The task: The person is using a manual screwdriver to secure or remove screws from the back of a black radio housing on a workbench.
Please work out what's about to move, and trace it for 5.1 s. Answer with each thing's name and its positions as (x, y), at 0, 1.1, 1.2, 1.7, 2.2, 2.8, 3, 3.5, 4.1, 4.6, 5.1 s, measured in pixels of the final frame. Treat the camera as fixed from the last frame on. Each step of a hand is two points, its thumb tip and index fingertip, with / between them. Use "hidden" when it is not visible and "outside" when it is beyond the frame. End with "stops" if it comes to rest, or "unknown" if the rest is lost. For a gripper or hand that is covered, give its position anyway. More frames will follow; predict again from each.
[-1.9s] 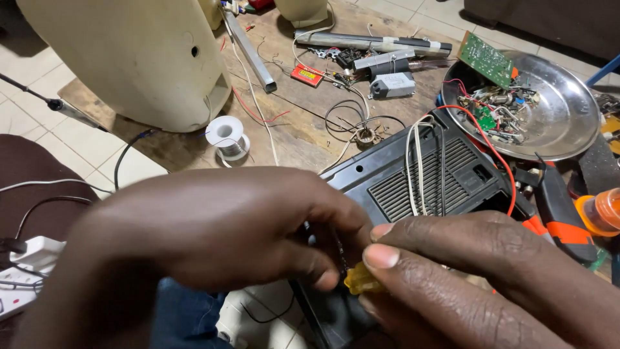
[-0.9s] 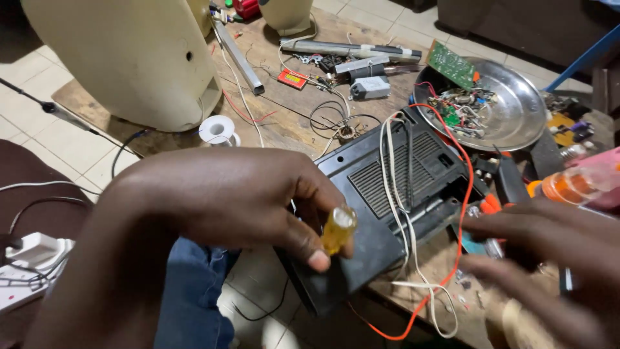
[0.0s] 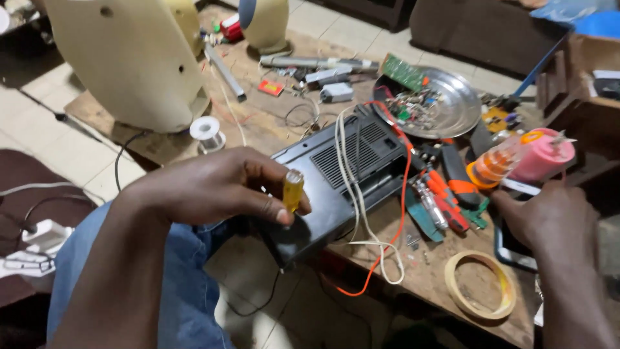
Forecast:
black radio: (329, 184) (329, 184) (329, 184) (334, 172) (332, 175) (332, 179) (332, 173) (325, 153) (321, 157) (326, 164) (318, 156)
yellow-handled screwdriver: (292, 194) (289, 191) (292, 190) (284, 188) (293, 195) (337, 220) (354, 245) (340, 265) (322, 278) (316, 285) (322, 288)
left hand: (292, 222)/(296, 223) (288, 219)/(291, 209) (296, 219)/(280, 211) (268, 218)/(231, 176) (265, 209)/(217, 197) (265, 210)/(218, 199) (260, 228)/(229, 201) (264, 234)/(232, 186) (272, 240)/(233, 190) (284, 245)/(241, 192) (292, 232)/(236, 191)
right hand: (487, 193)/(545, 197) (468, 167)/(472, 171) (393, 177)/(395, 164) (287, 186)/(294, 140) (292, 207)/(294, 186) (313, 241)/(322, 238) (360, 269)/(358, 261) (352, 268)/(356, 260) (318, 285)/(312, 258) (314, 288)/(295, 269) (309, 288)/(303, 260)

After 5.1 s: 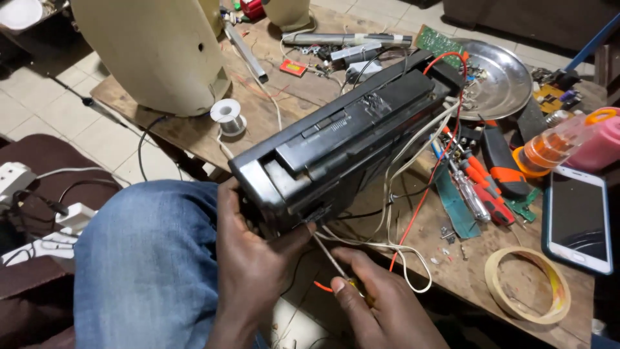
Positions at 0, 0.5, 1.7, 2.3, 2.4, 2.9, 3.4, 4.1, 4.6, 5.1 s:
black radio: (344, 141) (351, 117) (363, 111) (350, 94) (349, 89) (342, 84) (339, 91) (342, 98) stops
yellow-handled screwdriver: (350, 282) (378, 251) (386, 249) (402, 230) (407, 219) (387, 219) (384, 220) (364, 217) (361, 218) (366, 217)
left hand: (318, 222)/(258, 177) (317, 189)/(274, 150) (330, 191)/(286, 139) (315, 168)/(272, 106) (318, 169)/(281, 114) (322, 151)/(277, 101) (321, 153)/(274, 108) (326, 161)/(260, 109) (328, 166)/(257, 108) (327, 168)/(251, 116)
right hand: (335, 282)/(329, 251) (373, 260)/(362, 238) (379, 258)/(372, 232) (392, 235)/(389, 207) (398, 226)/(398, 206) (379, 225)/(367, 208) (374, 221)/(366, 210) (355, 218)/(352, 205) (371, 208)/(348, 206) (357, 218)/(357, 197)

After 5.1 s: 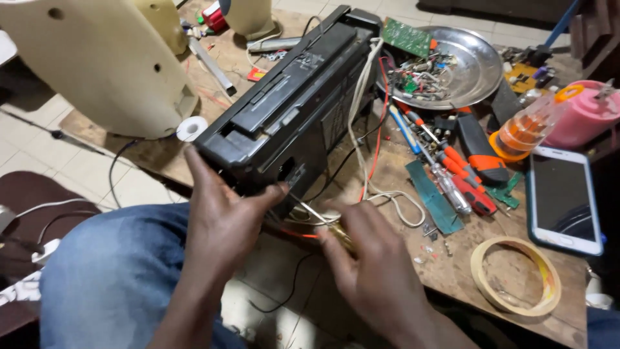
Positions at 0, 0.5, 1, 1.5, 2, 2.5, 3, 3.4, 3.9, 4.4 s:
yellow-handled screwdriver: (333, 228) (334, 226) (323, 214) (335, 223) (329, 216) (345, 222) (346, 222) (348, 226) (368, 228) (348, 225)
left hand: (287, 181)/(204, 135) (284, 181)/(222, 130) (287, 184)/(219, 132) (288, 182)/(202, 128) (289, 183)/(201, 128) (288, 184)/(195, 132) (288, 183)/(194, 127) (287, 184)/(199, 124) (285, 185)/(206, 126) (289, 185)/(196, 128)
right hand: (324, 231)/(323, 208) (321, 230)/(323, 208) (329, 224)/(323, 208) (327, 225)/(327, 211) (323, 220)/(331, 211) (319, 229)/(337, 206) (325, 226)/(328, 207) (331, 228)/(321, 204) (357, 232)/(346, 218) (345, 228)/(342, 220)

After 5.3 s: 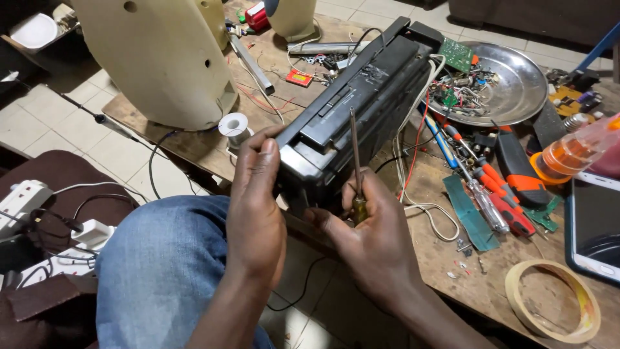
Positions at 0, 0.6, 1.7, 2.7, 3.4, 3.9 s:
black radio: (358, 111) (356, 112) (410, 131) (411, 125) (398, 125) (380, 120)
yellow-handled screwdriver: (359, 201) (364, 205) (435, 224) (430, 228) (426, 231) (413, 243)
left hand: (267, 144)/(282, 134) (270, 144)/(286, 126) (372, 226)/(372, 146) (355, 215)/(366, 143) (352, 209)/(352, 138) (375, 219)/(310, 120)
right hand: (309, 211)/(352, 212) (314, 210)/(354, 212) (378, 229)/(396, 194) (378, 228)/(393, 210) (378, 229)/(413, 242) (379, 242)/(384, 198)

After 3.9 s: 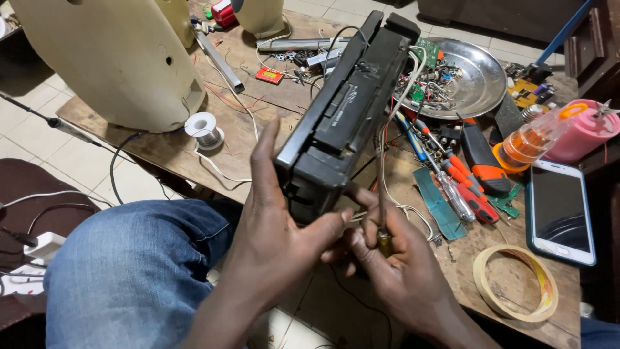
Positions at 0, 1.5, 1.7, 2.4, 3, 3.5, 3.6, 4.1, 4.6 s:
black radio: (344, 114) (293, 117) (293, 106) (315, 96) (307, 87) (301, 100) (304, 100) (311, 106) (303, 110)
yellow-handled screwdriver: (384, 237) (389, 228) (399, 224) (402, 236) (429, 222) (404, 219) (403, 216) (383, 211) (370, 210)
left hand: (344, 215)/(274, 115) (287, 168)/(245, 148) (284, 168)/(242, 143) (284, 178)/(284, 182) (279, 174)/(245, 131) (289, 177)/(240, 137) (291, 179)/(243, 141) (306, 180)/(248, 139) (303, 180)/(249, 142)
right hand: (350, 238)/(355, 193) (359, 224)/(374, 239) (367, 222)/(386, 236) (385, 242)/(396, 246) (406, 218)/(418, 215) (396, 228)/(421, 225) (400, 224)/(419, 226) (381, 224)/(387, 218) (373, 227)/(375, 216)

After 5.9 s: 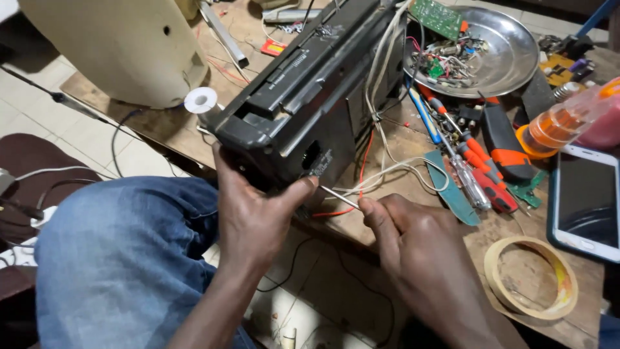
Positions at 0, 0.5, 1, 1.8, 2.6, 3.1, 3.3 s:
yellow-handled screwdriver: (362, 209) (354, 208) (379, 221) (369, 212) (381, 213) (380, 219) (370, 211)
left hand: (315, 179)/(249, 128) (317, 183)/(241, 132) (323, 179)/(251, 120) (319, 180)/(254, 122) (318, 180)/(250, 114) stops
right hand: (366, 205)/(389, 245) (358, 210)/(388, 245) (362, 216)/(372, 214) (372, 211)/(375, 213) (356, 221)/(374, 200) (354, 220)/(368, 202) (366, 213)/(370, 212)

